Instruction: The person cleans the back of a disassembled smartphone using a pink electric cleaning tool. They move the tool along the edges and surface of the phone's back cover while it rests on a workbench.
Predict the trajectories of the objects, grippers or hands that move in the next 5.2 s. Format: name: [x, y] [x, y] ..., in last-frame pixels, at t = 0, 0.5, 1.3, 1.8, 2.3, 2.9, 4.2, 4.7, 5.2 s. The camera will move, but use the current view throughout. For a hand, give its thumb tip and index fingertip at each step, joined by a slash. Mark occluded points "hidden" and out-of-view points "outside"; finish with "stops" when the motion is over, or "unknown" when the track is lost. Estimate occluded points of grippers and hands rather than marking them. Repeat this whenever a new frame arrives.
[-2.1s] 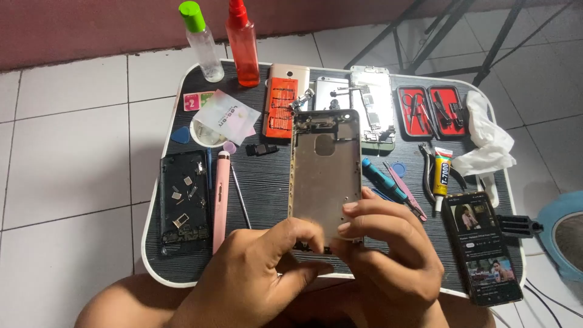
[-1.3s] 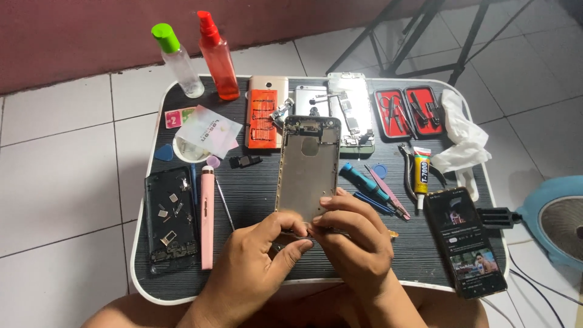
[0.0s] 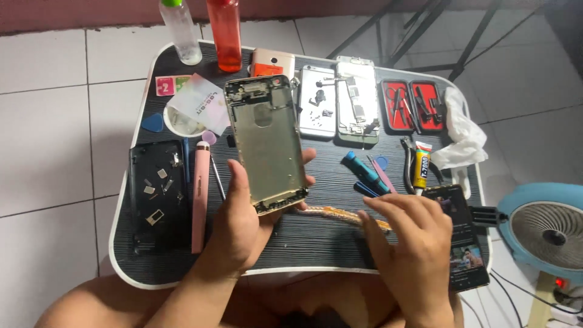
gold phone back housing: [265, 144] [269, 153] [297, 164] [280, 160] [290, 173] [276, 182] [347, 234] [312, 215] [299, 218]
orange toothbrush: [344, 216] [434, 230] [373, 245] [338, 236] [322, 196] [363, 217] [368, 198] stops
left hand: [232, 160]/[293, 140] [242, 173]/[297, 152] [257, 173]/[321, 181] [246, 162]/[308, 157] [253, 173]/[311, 167] [256, 188]/[291, 169] [295, 238]/[295, 189] [289, 230]/[278, 192] [277, 231]/[259, 204]
right hand: [361, 213]/[367, 201] [391, 222]/[397, 214] [333, 235]/[347, 237] [332, 246]/[331, 238] [339, 215]/[325, 199] [372, 249]/[368, 216] [416, 257]/[415, 252] [415, 253]/[419, 239] [352, 228]/[360, 218]

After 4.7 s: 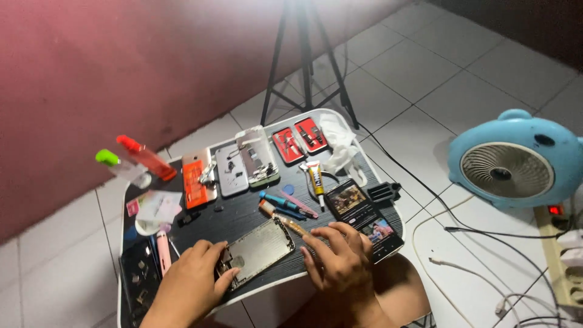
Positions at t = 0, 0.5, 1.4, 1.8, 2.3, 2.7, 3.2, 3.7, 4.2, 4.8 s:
gold phone back housing: [256, 252] [247, 259] [237, 268] [245, 289] [241, 275] [241, 273] [239, 275] [235, 276] [249, 254] [246, 262]
left hand: [237, 271]/[225, 246] [233, 276]/[215, 261] [231, 269]/[216, 240] [213, 250]/[239, 245] [232, 234]/[229, 249] [232, 232]/[234, 244] [234, 233]/[234, 247] [228, 236]/[234, 247] [255, 285]/[231, 234] [254, 288]/[235, 241]
right hand: [304, 248]/[306, 237] [267, 250]/[273, 240] [259, 227]/[255, 235] [253, 238]/[249, 239] [250, 234]/[242, 236] [249, 232]/[241, 233] [247, 234]/[241, 233] [243, 236]/[236, 236] [274, 238]/[276, 238] [299, 241]/[302, 237]

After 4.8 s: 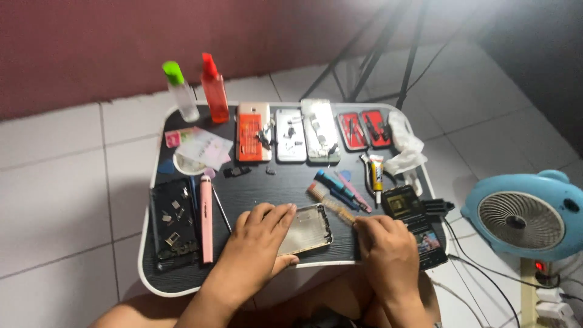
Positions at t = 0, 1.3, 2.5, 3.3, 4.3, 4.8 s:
gold phone back housing: [297, 232] [298, 228] [283, 240] stops
orange toothbrush: [341, 210] [368, 194] stops
translucent printed plastic card: [205, 149] [205, 149] [205, 149] [205, 149] [213, 143] [128, 126]
left hand: [297, 260]/[293, 208] [301, 257]/[297, 211] [124, 236]/[143, 232] [178, 177]/[174, 165] [192, 150]/[198, 152] [102, 142]/[109, 132]
right hand: [357, 228]/[358, 224] [359, 282]/[361, 282] [458, 231]/[441, 226] [495, 222]/[490, 220] [401, 215]/[391, 211] [275, 213]/[275, 203]

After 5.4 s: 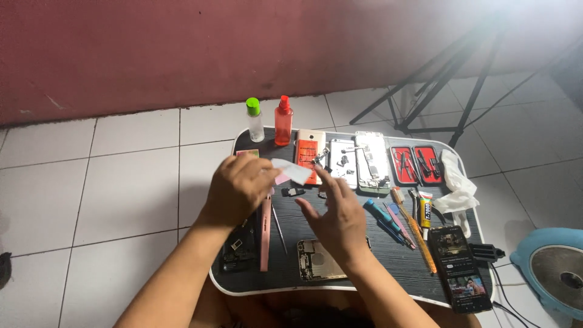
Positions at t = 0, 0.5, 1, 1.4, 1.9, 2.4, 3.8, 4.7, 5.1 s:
translucent printed plastic card: [291, 170] [334, 206] [336, 208] [332, 209] [327, 207] [307, 213] [233, 161] [474, 190] [469, 190]
small clear plastic cap: hidden hidden [262, 155] [270, 151] stops
left hand: [273, 176]/[274, 174] [255, 176]/[257, 167] [260, 155]/[266, 153] [273, 154]/[272, 147] [245, 166]/[253, 157] [228, 253]/[239, 255] [223, 169]/[211, 159] [358, 281]/[353, 265] [341, 288]/[338, 278]
right hand: [301, 198]/[315, 173] [349, 219]/[348, 212] [351, 221]/[351, 214] [349, 223]/[349, 215] [340, 218]/[344, 219] [323, 213]/[325, 202] [311, 192]/[308, 175] [505, 193]/[493, 188] [499, 174]/[516, 163]

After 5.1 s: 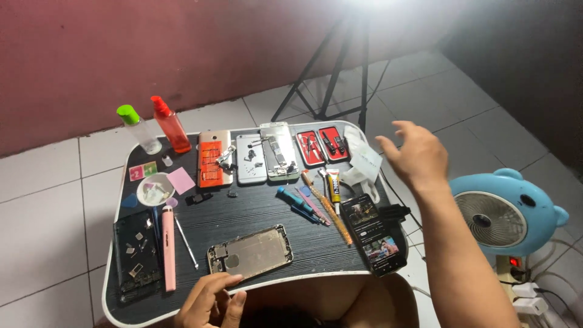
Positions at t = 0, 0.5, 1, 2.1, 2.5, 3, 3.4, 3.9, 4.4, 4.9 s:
pink electric cleaning tool: [169, 249] [169, 249] [169, 249] [191, 235] [149, 228] [76, 262] [79, 263] [172, 254] [226, 254] [257, 280]
pink disc grinding bit: hidden hidden hidden hidden hidden hidden hidden [220, 222] [264, 230] [296, 264]
left hand: [243, 288]/[242, 278] [253, 279]/[228, 230] [256, 275]/[225, 227] [188, 244]/[205, 223] [134, 237]/[145, 216] [43, 253]/[69, 226] [48, 251]/[71, 227] [177, 246]/[192, 248] [253, 242]/[254, 244] [284, 278]/[284, 282]
right hand: [380, 138]/[394, 125] [306, 228]/[299, 198] [266, 239]/[268, 221] [194, 214]/[199, 224] [162, 191]/[181, 206] [144, 181]/[157, 181] [134, 173]/[130, 170] [222, 232]/[229, 198] [267, 237]/[266, 220] [302, 274]/[295, 259]

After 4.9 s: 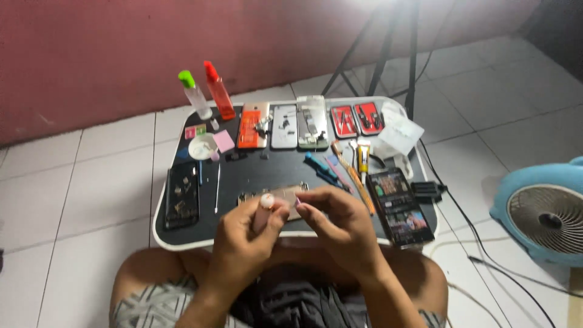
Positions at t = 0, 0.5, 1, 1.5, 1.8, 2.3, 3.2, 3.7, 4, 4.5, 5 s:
orange toothbrush: [354, 178] [354, 178] [354, 178] [354, 178] [354, 178] [346, 166] [344, 163] [344, 155] [312, 174] [295, 183] [284, 180]
pink electric cleaning tool: [262, 213] [235, 239] [191, 232] [247, 242] [245, 227] [240, 197] [256, 153] [261, 159] [263, 161] [257, 168] [260, 179]
pink disc grinding bit: [297, 202] [269, 227] [229, 226] [279, 240] [273, 228] [270, 189] [280, 149] [279, 157] [286, 159] [282, 164] hidden
left hand: [284, 211]/[286, 217] [255, 237]/[260, 234] [220, 230]/[224, 236] [272, 242]/[271, 250] [267, 226]/[265, 237] [263, 195]/[267, 198] [272, 155]/[273, 163] [271, 162]/[264, 172] [279, 162]/[266, 180] [274, 169]/[251, 188] [269, 186]/[265, 189]
right hand: [301, 210]/[297, 198] [307, 287]/[315, 287] [260, 290]/[267, 297] [280, 298]/[279, 290] [292, 253]/[294, 252] [340, 173]/[346, 174] [347, 160]/[353, 171] [340, 155]/[348, 160] [310, 178]/[309, 179] [298, 191]/[296, 184] [289, 192]/[284, 181]

